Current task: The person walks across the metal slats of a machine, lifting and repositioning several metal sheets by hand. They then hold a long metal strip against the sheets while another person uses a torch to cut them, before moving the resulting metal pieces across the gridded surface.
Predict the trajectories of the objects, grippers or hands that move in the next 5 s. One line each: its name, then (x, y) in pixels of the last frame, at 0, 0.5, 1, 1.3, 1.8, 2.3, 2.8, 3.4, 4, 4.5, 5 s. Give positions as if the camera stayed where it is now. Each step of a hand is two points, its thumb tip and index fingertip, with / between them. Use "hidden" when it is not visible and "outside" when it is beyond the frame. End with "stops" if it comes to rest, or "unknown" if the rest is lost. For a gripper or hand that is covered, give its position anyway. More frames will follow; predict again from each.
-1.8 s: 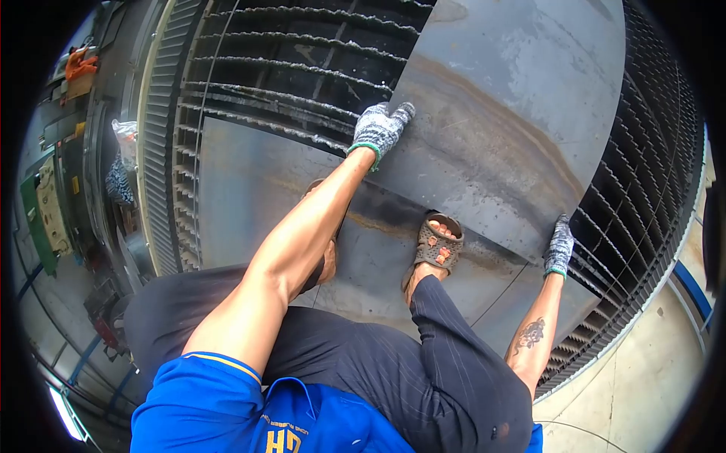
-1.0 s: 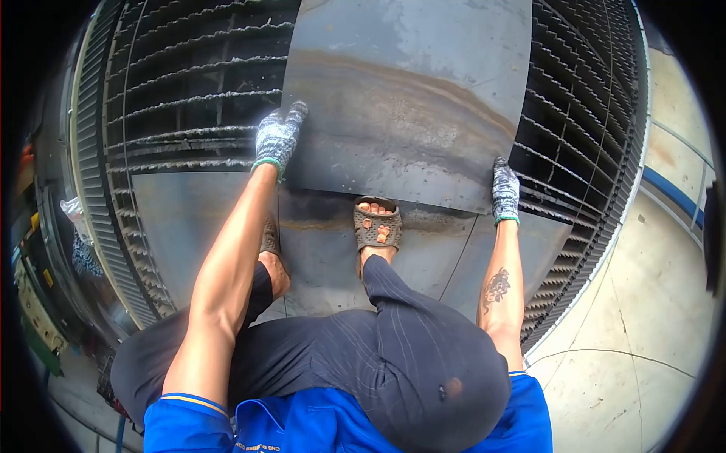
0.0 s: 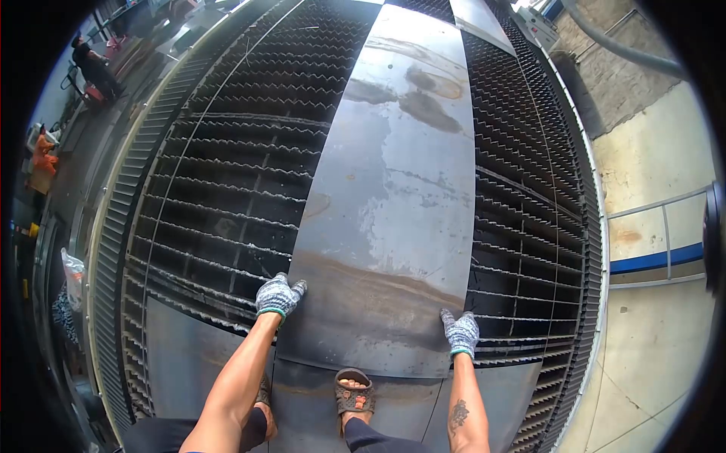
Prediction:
long steel sheet with dark blotches and a rust band: (397, 176) (389, 176) (377, 229) (376, 233) (378, 251) (369, 277) outside stops
left hand: (302, 285)/(281, 278) (300, 287)/(283, 282) (296, 289)/(282, 287) (298, 290)/(285, 288) (296, 289)/(285, 293) (298, 289)/(294, 298) (257, 281)/(254, 283) unknown
right hand: (445, 312)/(470, 314) (451, 313)/(464, 313) (449, 313)/(462, 315) (451, 312)/(461, 318) (455, 314)/(455, 319) (450, 312)/(448, 320) (416, 342)/(434, 331) unknown

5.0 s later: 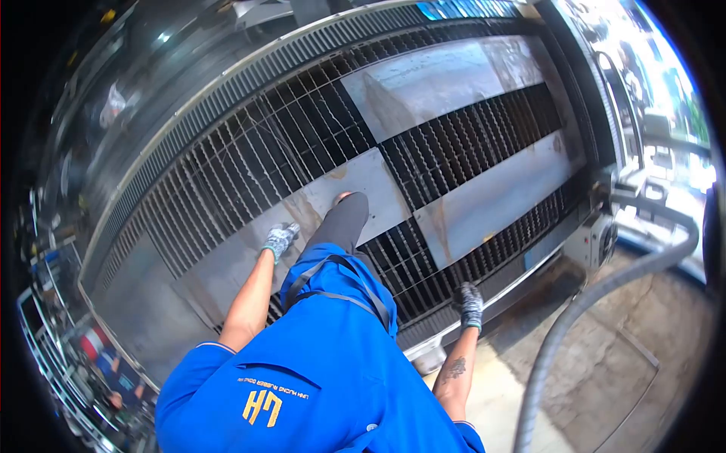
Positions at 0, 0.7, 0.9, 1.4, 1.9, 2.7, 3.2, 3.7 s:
long steel sheet with dark blotches and a rust band: (272, 226) (272, 226) (272, 226) (272, 226) (272, 226) (272, 226) (356, 202) (360, 193)
left hand: (295, 225)/(296, 233) (347, 165)/(351, 167) (347, 225)/(352, 226) (486, 252)/(489, 252) (483, 236)/(479, 235) (423, 226)/(426, 225) (388, 225)/(396, 225) (389, 225)/(389, 225)
right hand: (457, 287)/(459, 286) (508, 183)/(505, 186) (502, 132)/(499, 132) (458, 80)/(456, 81) (510, 135)/(508, 139) (397, 127)/(396, 127) (355, 167)/(350, 159) (355, 167)/(352, 161)

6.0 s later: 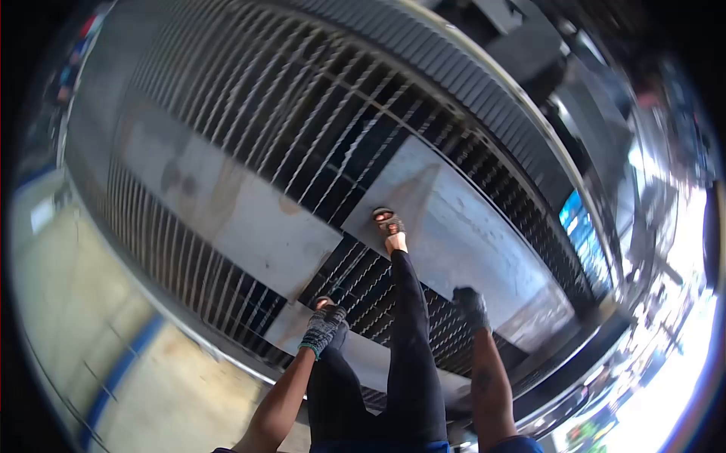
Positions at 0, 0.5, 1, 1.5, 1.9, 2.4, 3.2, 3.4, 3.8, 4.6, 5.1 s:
long bluish steel sheet with a V-shaped rust mark: (471, 238) (471, 238) (471, 238) (438, 260) (427, 297) (403, 316) (285, 292) (241, 277) (191, 246) (129, 215) (104, 201)
left hand: (343, 316)/(342, 314) (301, 235)/(300, 239) (351, 204)/(349, 204) (370, 224)/(361, 212) (361, 267)/(352, 260) (336, 248)/(328, 235) (205, 197)/(205, 181) (166, 186)/(170, 173) (128, 155)/(132, 143) (85, 136)/(87, 129) (77, 138)/(81, 133)
right hand: (454, 296)/(453, 292) (402, 295)/(398, 296) (357, 241)/(358, 240) (368, 263)/(361, 252) (337, 319)/(330, 310) (300, 331)/(297, 324) (199, 297)/(200, 295) (169, 282)/(172, 279) (133, 248)/(134, 244) (85, 217)/(87, 216) (80, 216)/(82, 214)

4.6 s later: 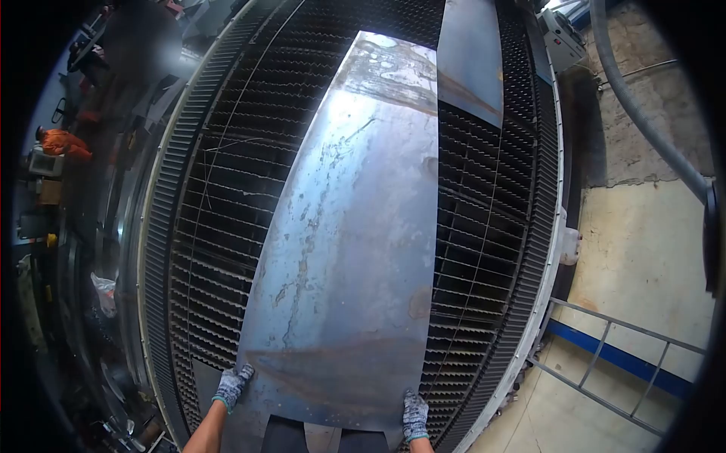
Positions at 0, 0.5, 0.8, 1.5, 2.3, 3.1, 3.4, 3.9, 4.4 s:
long bluish steel sheet with a V-shaped rust mark: (354, 226) (332, 273) (318, 300) (341, 356) (302, 348) (311, 324) (311, 321) (316, 324) (283, 385)
left hand: (250, 366)/(248, 371) (250, 385)/(253, 388) (242, 416)/(233, 416) (269, 446)/(267, 447) (243, 418)/(237, 417) (265, 376)/(263, 373) (267, 372)/(262, 368) (268, 370)/(265, 366) (237, 383)/(232, 381)
right hand: (406, 395)/(408, 395) (405, 407)/(405, 409) (389, 436)/(390, 434) outside/(404, 452) (362, 443)/(362, 437) (350, 390)/(350, 388) (350, 387)/(351, 386) (354, 385)/(354, 384) (367, 411)/(369, 410)

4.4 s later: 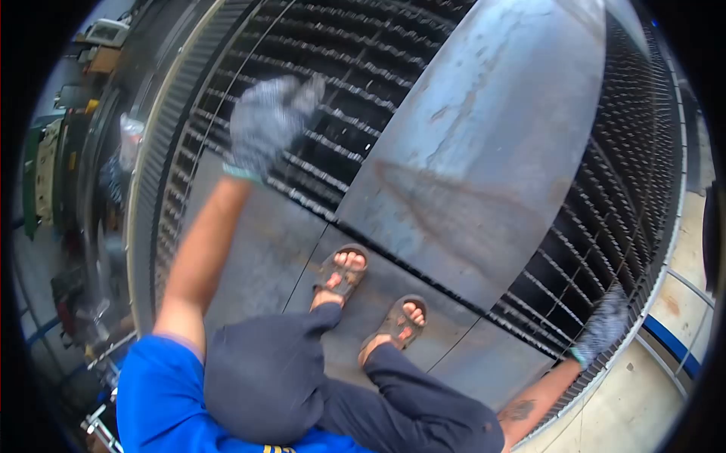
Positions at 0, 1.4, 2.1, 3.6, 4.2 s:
long bluish steel sheet with a V-shaped rust mark: (488, 136) (501, 130) (517, 85) stops
dark gray steel sheet with an orange stain: (493, 368) (493, 368) (493, 368) outside outside
left hand: (321, 94)/(300, 99) (370, 202)/(346, 178) (498, 347)/(494, 336) outside outside
right hand: (615, 290)/(609, 293) (500, 277)/(510, 285) (414, 390)/(407, 389) outside/(359, 445) (217, 435)/(222, 424)

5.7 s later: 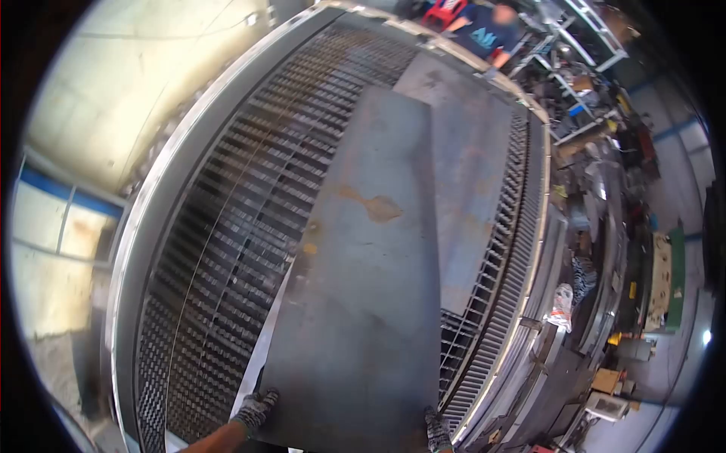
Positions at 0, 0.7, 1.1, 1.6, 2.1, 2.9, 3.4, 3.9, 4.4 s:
dark gray steel sheet with an orange stain: (365, 266) (268, 417) outside outside outside outside outside outside outside
left hand: (272, 390)/(270, 395) outside outside outside outside outside outside outside outside
right hand: (424, 408)/(428, 411) outside outside outside outside outside outside outside outside

